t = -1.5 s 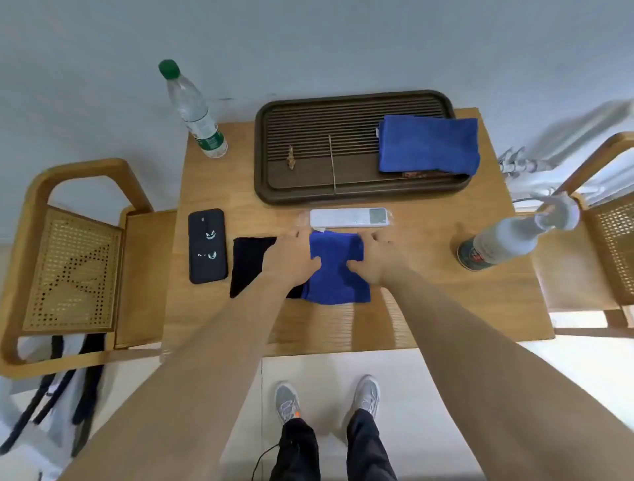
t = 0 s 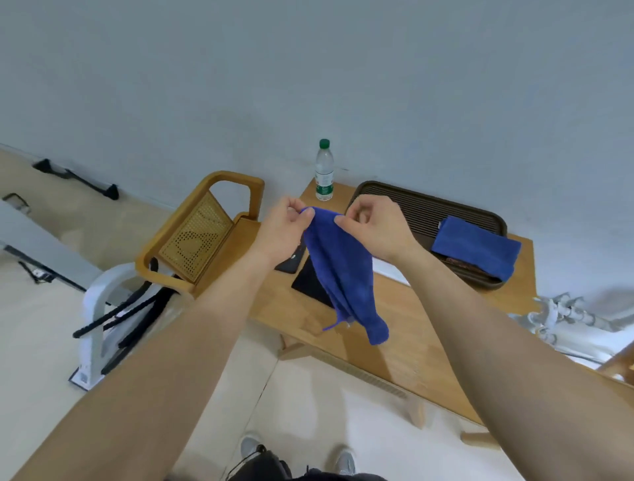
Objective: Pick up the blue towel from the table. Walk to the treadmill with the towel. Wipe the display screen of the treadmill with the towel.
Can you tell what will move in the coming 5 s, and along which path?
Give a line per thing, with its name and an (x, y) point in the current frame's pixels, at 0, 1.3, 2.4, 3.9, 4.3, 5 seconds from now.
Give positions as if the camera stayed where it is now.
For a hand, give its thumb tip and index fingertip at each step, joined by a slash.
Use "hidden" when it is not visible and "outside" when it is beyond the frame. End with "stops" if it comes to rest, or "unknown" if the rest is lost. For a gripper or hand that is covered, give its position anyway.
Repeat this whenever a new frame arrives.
blue towel: (344, 268) outside outside hidden hidden hidden
left hand: (311, 209)/(306, 214) outside outside unknown
right hand: (340, 219)/(349, 226) outside unknown

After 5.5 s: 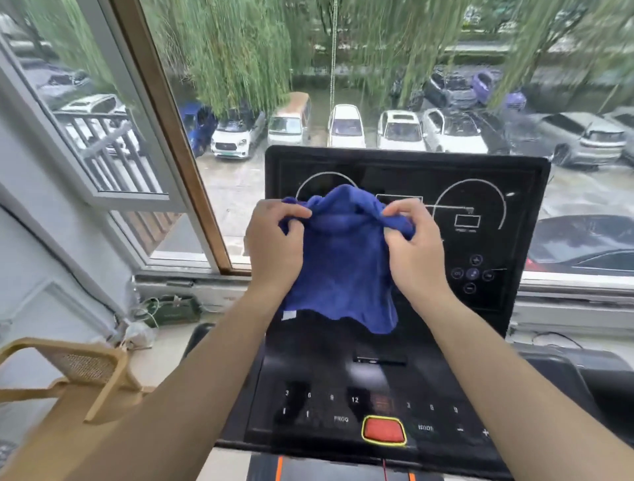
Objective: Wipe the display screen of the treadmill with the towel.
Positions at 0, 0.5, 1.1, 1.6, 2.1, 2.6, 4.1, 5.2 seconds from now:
blue towel: (342, 260) (321, 207) (327, 242) (375, 197) (375, 196) (368, 236) (479, 196) (285, 277)
left hand: (290, 221)/(307, 212) (313, 223)/(300, 190) (326, 256)/(308, 219) (371, 204)/(357, 166) (370, 199)/(354, 164) (361, 246)/(350, 211) (474, 202)/(465, 162) (284, 284)/(269, 252)
right hand: (395, 237)/(383, 218) (325, 229)/(336, 193) (332, 259)/(343, 220) (379, 211)/(399, 172) (380, 210)/(397, 173) (374, 244)/(385, 208) (482, 202)/(511, 164) (288, 279)/(287, 245)

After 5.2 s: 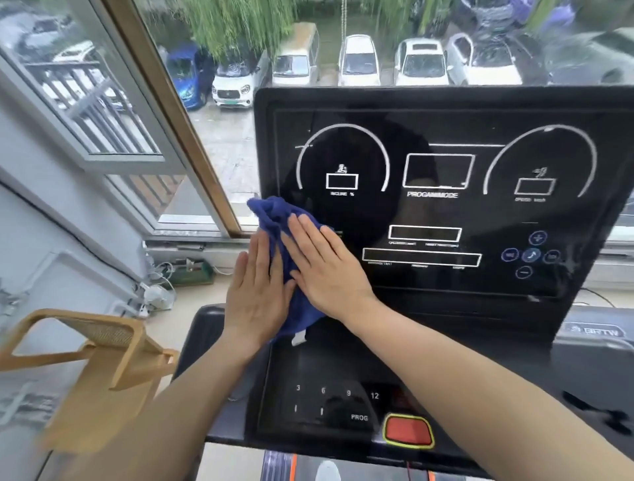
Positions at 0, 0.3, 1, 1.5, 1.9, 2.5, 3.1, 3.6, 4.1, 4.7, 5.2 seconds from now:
blue towel: (289, 263) (395, 272) (501, 149) (306, 194) (362, 297) (346, 313) (457, 319) (382, 318) (507, 325) (353, 311) (349, 314)
left hand: (288, 271)/(267, 233) (396, 281)/(380, 239) (480, 169)/(478, 108) (303, 205)/(290, 161) (334, 294)/(337, 286) (325, 307)/(326, 303) (423, 313)/(425, 319) (363, 307)/(364, 310) (478, 311)/(480, 321) (335, 306)/(335, 307) (330, 310)/(329, 301)
right hand: (293, 264)/(289, 225) (402, 277)/(404, 237) (501, 160)/(552, 98) (315, 192)/(307, 144) (385, 282)/(378, 275) (374, 310)/(369, 306) (478, 317)/(475, 314) (404, 303)/(400, 308) (527, 311)/(519, 313) (370, 297)/(372, 307) (373, 301)/(372, 306)

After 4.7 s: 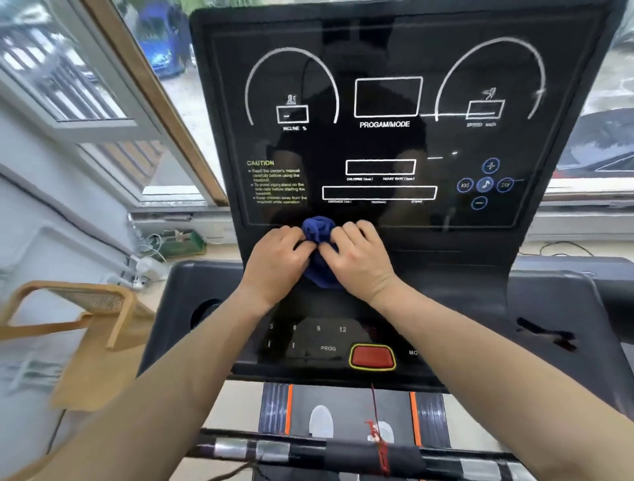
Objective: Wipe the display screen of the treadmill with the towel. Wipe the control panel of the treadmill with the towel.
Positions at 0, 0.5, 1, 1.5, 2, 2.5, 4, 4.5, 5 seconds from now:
blue towel: (318, 251) (314, 255) (476, 257) (361, 283) (283, 307) (294, 336) (302, 302) (353, 295) (289, 344)
left hand: (301, 248)/(302, 250) (296, 252)/(296, 244) (449, 257)/(454, 256) (335, 275)/(337, 252) (277, 317)/(281, 292) (286, 353)/(287, 319) (316, 308)/(319, 275) (356, 308)/(371, 288) (280, 370)/(285, 334)
right hand: (333, 236)/(336, 246) (336, 239)/(336, 245) (499, 260)/(489, 251) (381, 277)/(379, 248) (289, 331)/(288, 294) (300, 359)/(305, 328) (330, 316)/(337, 274) (377, 311)/(389, 288) (291, 376)/(302, 342)

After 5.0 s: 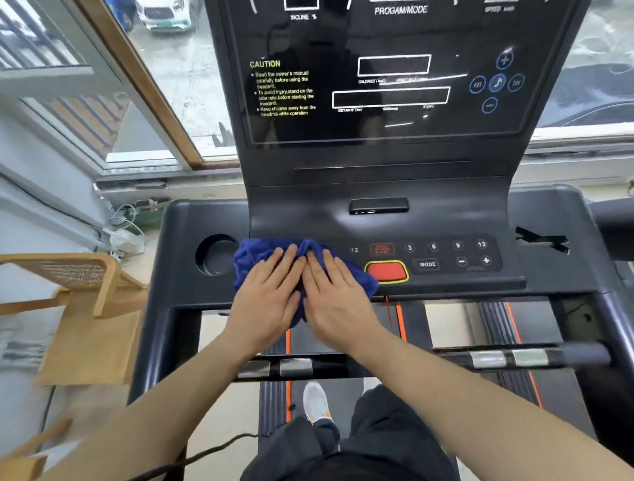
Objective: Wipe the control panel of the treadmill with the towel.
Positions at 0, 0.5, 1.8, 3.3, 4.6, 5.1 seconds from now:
blue towel: (302, 268) (283, 274) (421, 241) (460, 234) (352, 254) (367, 262)
left hand: (296, 292)/(297, 259) (277, 288)/(270, 258) (435, 252)/(426, 228) (462, 227)/(461, 187) (344, 278)/(343, 248) (373, 259)/(370, 231)
right hand: (309, 296)/(314, 267) (290, 289)/(290, 255) (440, 242)/(440, 216) (464, 219)/(468, 193) (352, 269)/(355, 238) (381, 264)/(382, 232)

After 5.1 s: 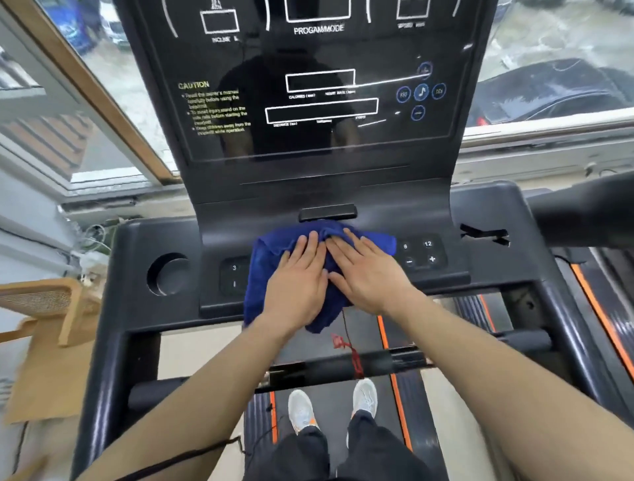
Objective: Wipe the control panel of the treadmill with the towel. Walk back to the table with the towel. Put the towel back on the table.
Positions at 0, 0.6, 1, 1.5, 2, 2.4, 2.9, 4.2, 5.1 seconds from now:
blue towel: (319, 270) (368, 286) (363, 323) (299, 445) outside hidden hidden hidden hidden
left hand: (323, 267)/(320, 239) (352, 298)/(364, 285) (352, 322)/(347, 315) outside unknown
right hand: (331, 271)/(333, 239) (378, 305)/(368, 278) (387, 288)/(370, 274) (260, 382)/(316, 377) outside unknown

